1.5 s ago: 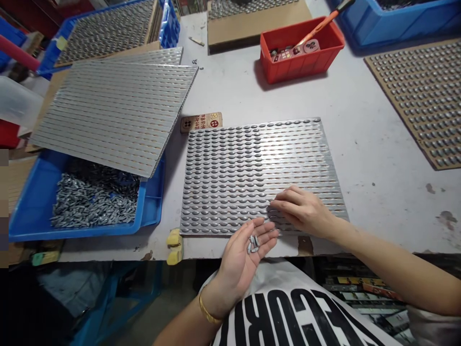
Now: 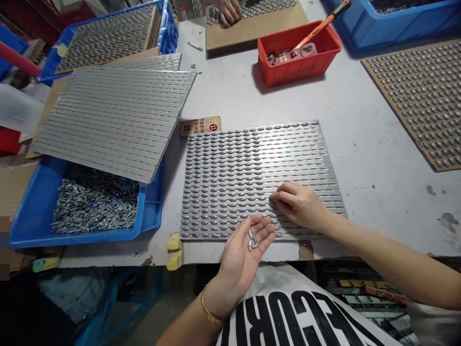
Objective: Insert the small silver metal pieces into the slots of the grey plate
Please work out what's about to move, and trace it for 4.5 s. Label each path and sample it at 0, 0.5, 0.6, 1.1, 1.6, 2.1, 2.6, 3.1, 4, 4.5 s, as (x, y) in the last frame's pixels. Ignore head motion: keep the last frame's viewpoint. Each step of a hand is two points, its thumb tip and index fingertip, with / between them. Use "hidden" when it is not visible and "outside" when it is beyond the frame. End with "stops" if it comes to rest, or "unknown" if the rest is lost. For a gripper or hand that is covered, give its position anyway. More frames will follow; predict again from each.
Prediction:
small bunch of silver metal pieces: (253, 240) (254, 238) (258, 239) (249, 236) (252, 232) (258, 225) (260, 226) (261, 222) (253, 221) (256, 218)
small silver metal piece: hidden hidden hidden (277, 201) (270, 194) hidden hidden hidden hidden hidden
small silver metal piece: hidden hidden hidden hidden hidden hidden (272, 209) (270, 207) (268, 186) hidden
left hand: (249, 220)/(259, 219) (246, 213)/(262, 212) (247, 211)/(265, 208) (244, 214)/(256, 212) (244, 218)/(255, 216) (246, 211)/(259, 207) (249, 208)/(261, 207) (257, 210)/(264, 204) (249, 208)/(255, 204) (246, 195)/(261, 192)
right hand: (278, 200)/(272, 201) (274, 213)/(264, 206) (269, 228)/(256, 220) (284, 205)/(279, 207) (279, 196)/(271, 199) (273, 214)/(260, 205) (280, 213)/(279, 215) (282, 211)/(271, 209) (273, 187)/(270, 191) (262, 214)/(250, 209)

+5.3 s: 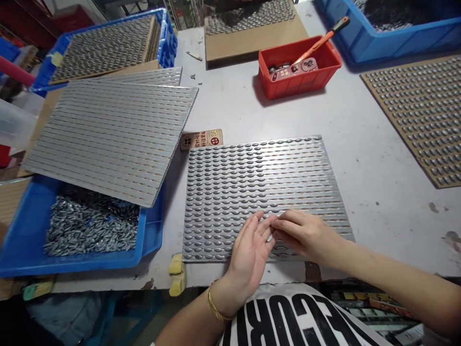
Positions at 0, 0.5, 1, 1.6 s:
small bunch of silver metal pieces: (269, 236) (262, 234) (260, 233) hidden
small silver metal piece: (272, 227) (271, 201) (272, 202) hidden
left hand: (255, 218)/(263, 213) (247, 217)/(256, 213) (244, 215)/(254, 212) (247, 212)/(257, 207)
right hand: (281, 232)/(274, 232) (282, 203)/(274, 203) (282, 205)/(273, 204) (281, 235)/(271, 236)

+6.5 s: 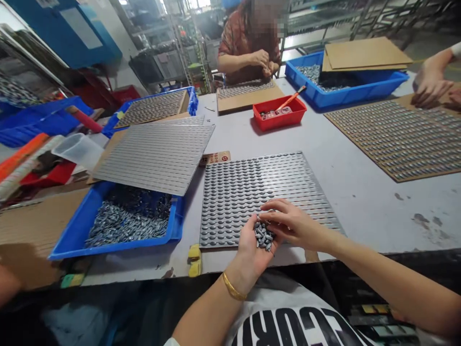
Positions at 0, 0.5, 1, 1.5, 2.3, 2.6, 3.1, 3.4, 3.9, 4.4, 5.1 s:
large handful of silver metal pieces: (264, 235) (260, 214) (252, 200) (255, 200) (258, 200) (258, 199) (258, 201) (257, 200) (253, 197) stops
small silver metal piece: hidden (270, 199) (270, 184) (267, 186) hidden hidden hidden hidden hidden hidden hidden
small silver metal piece: hidden hidden hidden hidden hidden (264, 187) (266, 187) (266, 186) (265, 183) (265, 182) (268, 175)
left hand: (257, 214)/(264, 214) (262, 200)/(267, 203) (254, 188)/(261, 187) (257, 189)/(264, 188) (258, 191)/(262, 188) (259, 190)/(263, 185) (259, 188)/(267, 188) (258, 188)/(267, 188) (253, 186)/(261, 186) stops
right hand: (270, 225)/(258, 220) (277, 199)/(271, 201) (276, 185)/(270, 186) (274, 185)/(267, 188) (265, 190)/(258, 191) (269, 187)/(265, 189) (272, 185)/(267, 187) (272, 185)/(265, 186) (271, 182)/(266, 184) (271, 182)/(267, 184) (274, 177)/(269, 177)

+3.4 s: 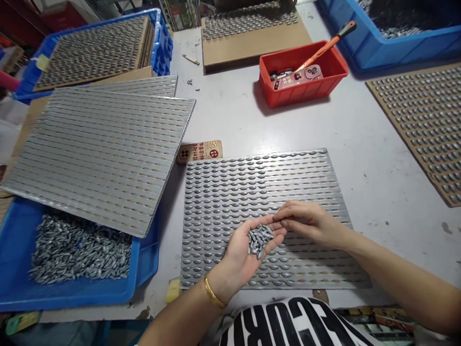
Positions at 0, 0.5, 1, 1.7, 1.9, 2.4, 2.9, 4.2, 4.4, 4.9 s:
large handful of silver metal pieces: (259, 239) (254, 236) (255, 235) (253, 233) (258, 237) (256, 233) (261, 234) (256, 229) (259, 232) (243, 219)
small silver metal piece: (274, 220) (270, 204) (271, 203) (278, 198) (272, 198) hidden hidden hidden hidden hidden
small silver metal piece: hidden hidden hidden hidden hidden hidden hidden hidden (258, 212) (276, 188)
left hand: (262, 220)/(274, 217) (255, 217)/(266, 214) (256, 217)/(266, 213) (257, 215)/(266, 213) (258, 217)/(267, 216) (256, 214)/(265, 211) (262, 216)/(266, 212) (255, 211)/(264, 206) (259, 212)/(262, 207) (246, 202)/(255, 200)
right hand: (285, 220)/(273, 219) (279, 204)/(272, 205) (281, 206)/(274, 207) (287, 202)/(279, 202) (282, 201)/(270, 200) (283, 205)/(271, 200) (275, 220)/(267, 221) (279, 204)/(267, 198) (272, 221)/(258, 216) (285, 189)/(278, 191)

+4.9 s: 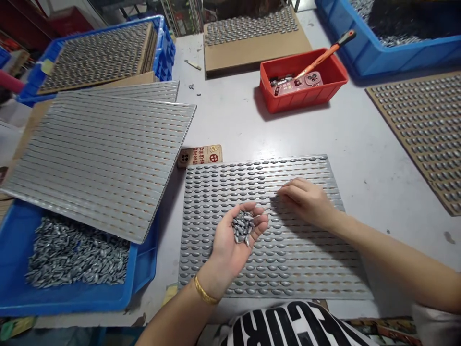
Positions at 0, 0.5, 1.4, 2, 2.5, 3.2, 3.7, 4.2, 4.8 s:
large handful of silver metal pieces: (243, 226) (252, 231) (254, 232) (252, 233) (254, 231) (257, 233) (244, 232) (244, 233) (249, 237)
small silver metal piece: hidden hidden (277, 210) (269, 188) hidden hidden hidden hidden hidden
small silver metal piece: hidden hidden hidden hidden hidden (276, 208) (282, 179) (277, 180) (271, 182)
left hand: (245, 209)/(255, 207) (251, 212)/(262, 209) (251, 211)/(261, 208) (254, 213)/(263, 211) (253, 211)/(265, 208) (262, 214)/(267, 209) (245, 215)/(255, 214) (246, 215)/(254, 217) (253, 217)/(262, 220)
right hand: (285, 196)/(278, 197) (280, 198)/(270, 196) (287, 213)/(280, 214) (277, 189)/(270, 191) (277, 196)/(265, 191) (283, 206)/(279, 208) (294, 183)/(286, 183) (287, 180)/(283, 179) (274, 182)/(272, 182)

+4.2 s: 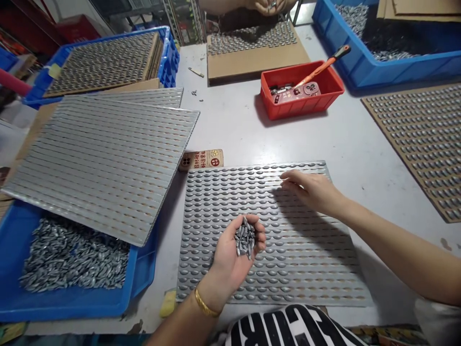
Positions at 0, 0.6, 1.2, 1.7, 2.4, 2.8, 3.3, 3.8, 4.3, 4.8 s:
large handful of silver metal pieces: (245, 237) (250, 242) (251, 245) (251, 247) (256, 247) (262, 244) (261, 239) (259, 236) (259, 230) (257, 227)
small silver metal piece: hidden hidden hidden hidden hidden (268, 220) (272, 185) (269, 181) hidden hidden
left hand: (247, 220)/(255, 222) (254, 222)/(263, 225) (255, 223)/(264, 229) (254, 224)/(263, 231) (262, 220)/(266, 226) (268, 224)/(274, 231) (264, 222)/(271, 218) (262, 218)/(270, 219) (261, 213)/(267, 209) (260, 210)/(265, 205)
right hand: (287, 185)/(283, 184) (274, 187)/(272, 187) (272, 186)/(271, 188) (273, 186)/(271, 188) (268, 230)/(260, 224) (272, 223)/(269, 226) (278, 188)/(272, 189) (275, 183)/(270, 185) (275, 194)/(267, 189) (281, 216)/(268, 215)

